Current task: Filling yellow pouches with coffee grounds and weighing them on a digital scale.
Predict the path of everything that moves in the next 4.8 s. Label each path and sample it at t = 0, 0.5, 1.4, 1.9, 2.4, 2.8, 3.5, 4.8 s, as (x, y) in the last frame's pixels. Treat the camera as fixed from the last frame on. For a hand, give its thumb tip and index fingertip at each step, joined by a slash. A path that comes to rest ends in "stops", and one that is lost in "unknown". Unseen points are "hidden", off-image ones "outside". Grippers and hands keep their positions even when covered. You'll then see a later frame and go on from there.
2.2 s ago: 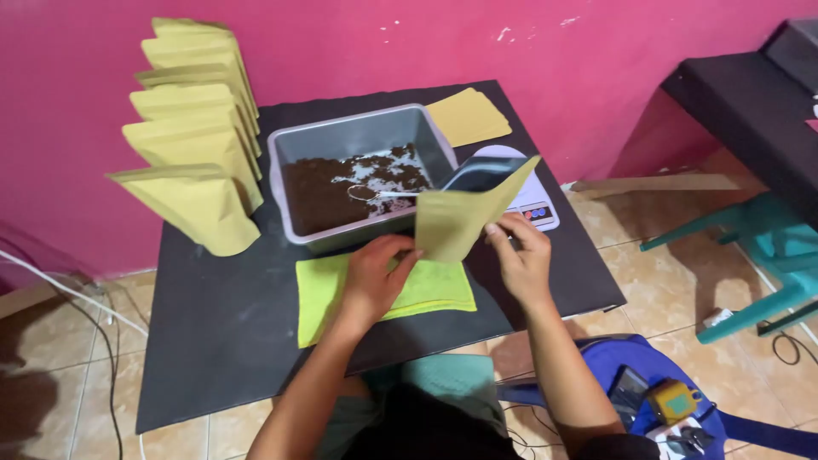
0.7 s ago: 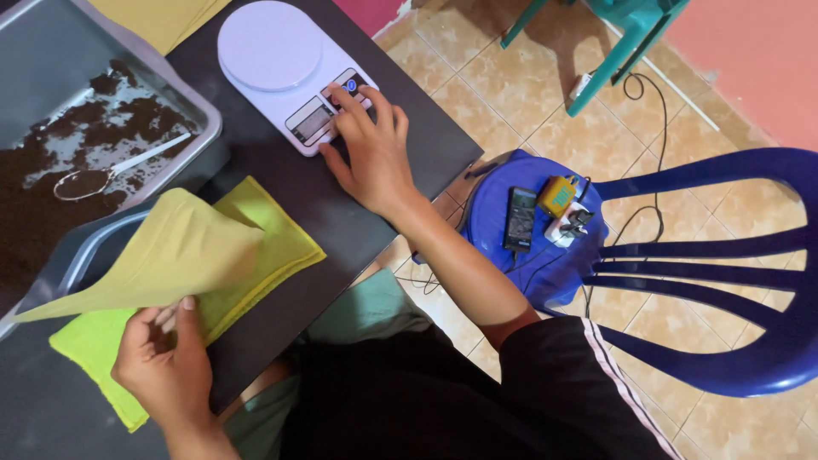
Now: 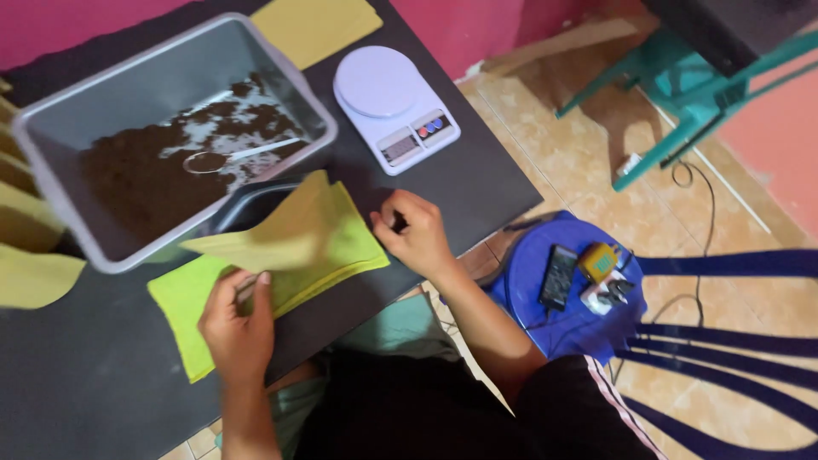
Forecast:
open yellow stand-up pouch: (275, 230) (280, 229) (281, 227) (284, 231) (387, 106) outside (388, 8) (387, 8)
left hand: (262, 278)/(255, 271) (264, 280)/(257, 274) (263, 279)/(253, 271) (258, 280)/(261, 269) (329, 167)/(322, 161) (351, 59)/(348, 61) (341, 72)/(344, 75) (347, 80)/(341, 59)
right hand: (376, 213)/(391, 225) (365, 216)/(386, 228) (361, 215)/(372, 227) (336, 244)/(334, 232) (422, 108)/(421, 105) (423, 28)/(422, 26) (415, 47)/(412, 44) (500, 27)/(509, 14)

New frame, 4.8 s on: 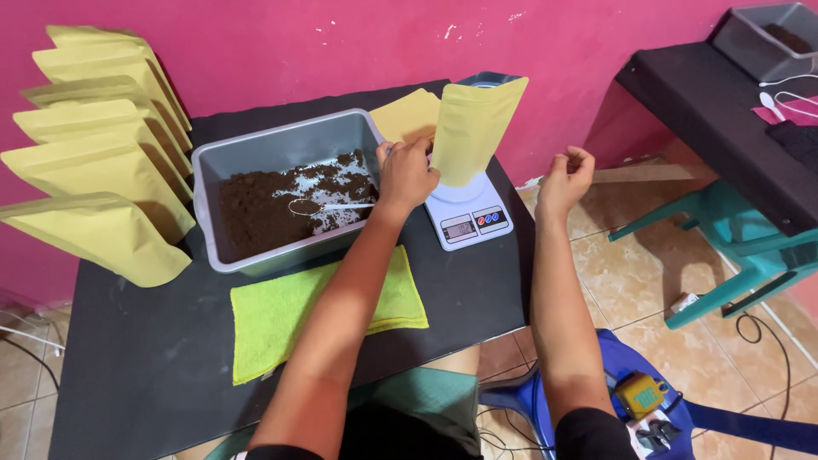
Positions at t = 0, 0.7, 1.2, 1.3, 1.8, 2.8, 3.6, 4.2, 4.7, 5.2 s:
open yellow stand-up pouch: (473, 128) (474, 130) (477, 130) (396, 184) (299, 292) (285, 294) (230, 345) (228, 345) (227, 347) (238, 344)
white plastic spoon: (325, 207) (325, 207) (325, 207) (325, 207) (331, 213) (341, 208) (347, 194) (311, 226) (316, 234) (312, 219)
left hand: (429, 171)/(428, 156) (438, 163)/(432, 153) (413, 170)/(410, 167) (346, 225)/(350, 204) (269, 319)/(236, 292) (345, 309)/(204, 295) (298, 332)/(189, 320) (300, 333)/(169, 348) (298, 335)/(166, 349) (304, 334)/(180, 345)
right hand: (562, 155)/(571, 148) (494, 160)/(498, 142) (484, 181)/(480, 178) (428, 234)/(427, 238) (378, 208)/(370, 204) (344, 199)/(347, 186) (347, 180)/(346, 177) (317, 207)/(313, 214) (306, 215)/(309, 218) (292, 207)/(282, 213)

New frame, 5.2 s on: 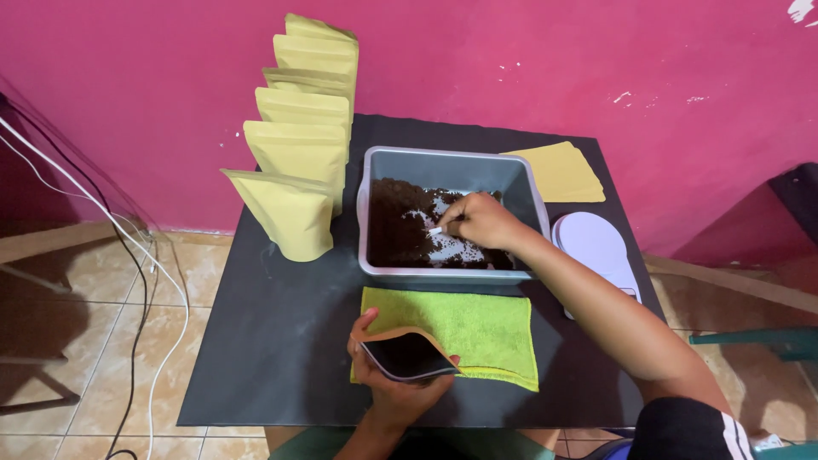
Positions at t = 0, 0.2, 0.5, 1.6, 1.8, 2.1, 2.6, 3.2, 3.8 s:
open yellow stand-up pouch: (406, 354) (406, 355) (406, 356) (414, 354) (411, 355) (406, 355) (406, 354) (413, 354) (425, 310)
white plastic spoon: (431, 233) (437, 227) (456, 222) (446, 233) (440, 233) (437, 230) (437, 235) (434, 229) (468, 216)
left hand: (458, 363)/(368, 341) (458, 361)/(368, 341) (458, 362)/(366, 342) (458, 363)/(369, 337) (457, 363)/(366, 339) (458, 364)/(367, 341) (459, 365)/(367, 339) (456, 364)/(366, 338) (483, 334)/(379, 296)
right hand: (446, 227)/(435, 229) (455, 219)/(443, 225) (474, 217)/(474, 223) (465, 225)/(451, 228) (457, 224)/(447, 226) (454, 223)/(444, 226) (454, 226)/(446, 230) (447, 225)/(440, 225) (482, 208)/(473, 207)

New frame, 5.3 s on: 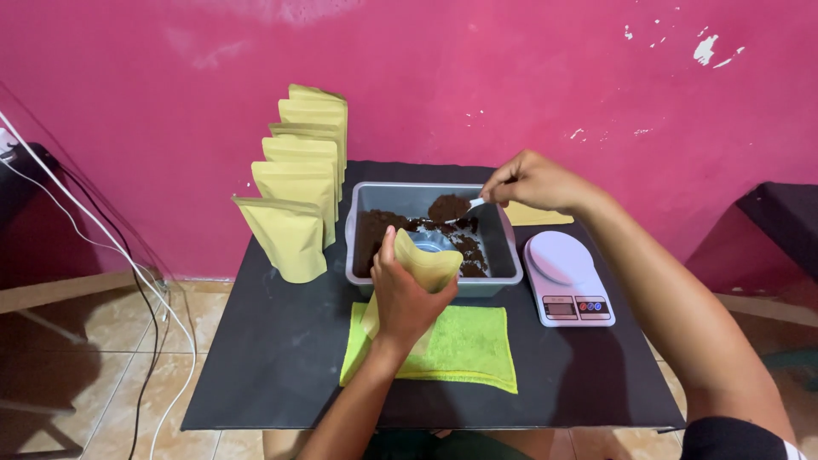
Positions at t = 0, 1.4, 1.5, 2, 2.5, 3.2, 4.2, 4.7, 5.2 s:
open yellow stand-up pouch: (419, 271) (411, 272) (407, 274) (403, 276) (400, 277) (368, 316) (359, 336) stops
white plastic spoon: (469, 204) (417, 242) (418, 250) (410, 252) (414, 238) (456, 221) (411, 254) (413, 244) (439, 237)
left hand: (453, 280)/(389, 225) (447, 285)/(372, 241) (445, 284)/(368, 246) (440, 283)/(362, 252) (438, 282)/(361, 253) (409, 314)/(318, 307) (404, 339)/(314, 328) stops
right hand: (491, 197)/(480, 198) (440, 251)/(428, 259) (437, 247)/(417, 247) (416, 256)/(389, 242) (431, 234)/(408, 193) (465, 212)/(462, 206) (425, 245)/(434, 247) (427, 235)/(430, 240) (452, 225)/(447, 227)

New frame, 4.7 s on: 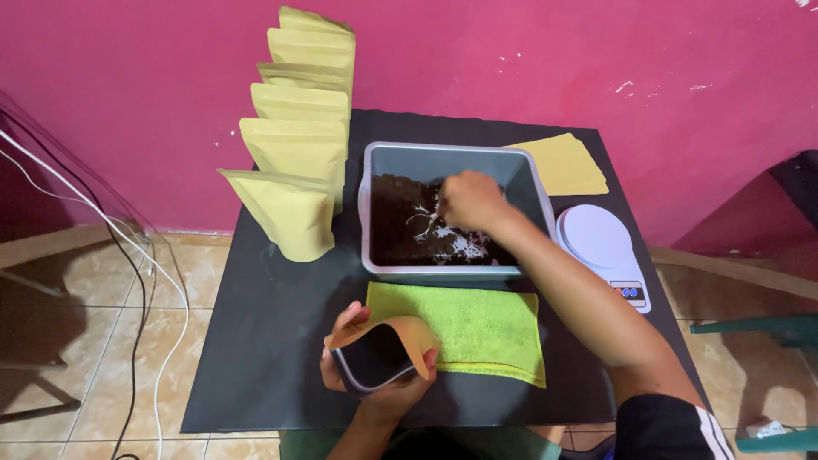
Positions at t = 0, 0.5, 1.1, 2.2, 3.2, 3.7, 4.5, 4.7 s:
white plastic spoon: (432, 217) (462, 209) (435, 203) (418, 231) (437, 208) (476, 222) (428, 220) (432, 212)
right hand: (449, 208)/(452, 213) (478, 196)/(472, 198) (452, 194)/(454, 197) (436, 219)/(425, 229) (453, 195)/(461, 198) (493, 208)/(495, 203) (445, 209)/(439, 217) (445, 204)/(445, 209)

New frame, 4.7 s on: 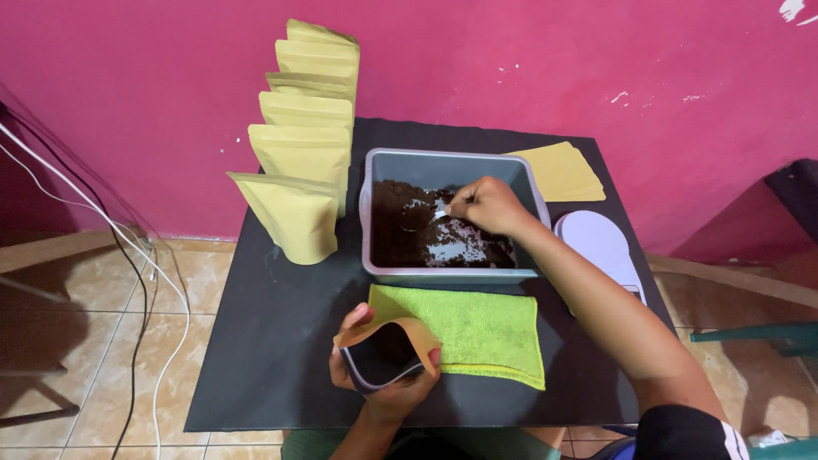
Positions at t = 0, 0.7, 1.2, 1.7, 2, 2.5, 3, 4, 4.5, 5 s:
open yellow stand-up pouch: (389, 351) (389, 349) (388, 351) (389, 351) (394, 349) (435, 275) (446, 260) (444, 260) (442, 261) (430, 276)
white plastic spoon: (435, 216) (425, 227) (432, 217) (425, 228) (432, 225) (481, 185) (505, 163) (486, 202) (461, 237) (440, 246)
left hand: (437, 353)/(341, 346) (435, 351)/(341, 344) (437, 354)/(338, 343) (437, 350)/(343, 348) (443, 349)/(354, 343) (471, 286)/(390, 254) (484, 276)/(412, 226) (480, 268)/(408, 224) (479, 269)/(406, 227) (471, 280)/(391, 250)
right hand: (447, 208)/(447, 213) (436, 218)/(434, 226) (444, 209)/(440, 211) (433, 223)/(433, 227) (441, 218)/(439, 222) (498, 180)/(495, 178) (527, 158)/(521, 157) (508, 191)/(501, 191) (476, 236)/(481, 236) (471, 235)/(432, 219)

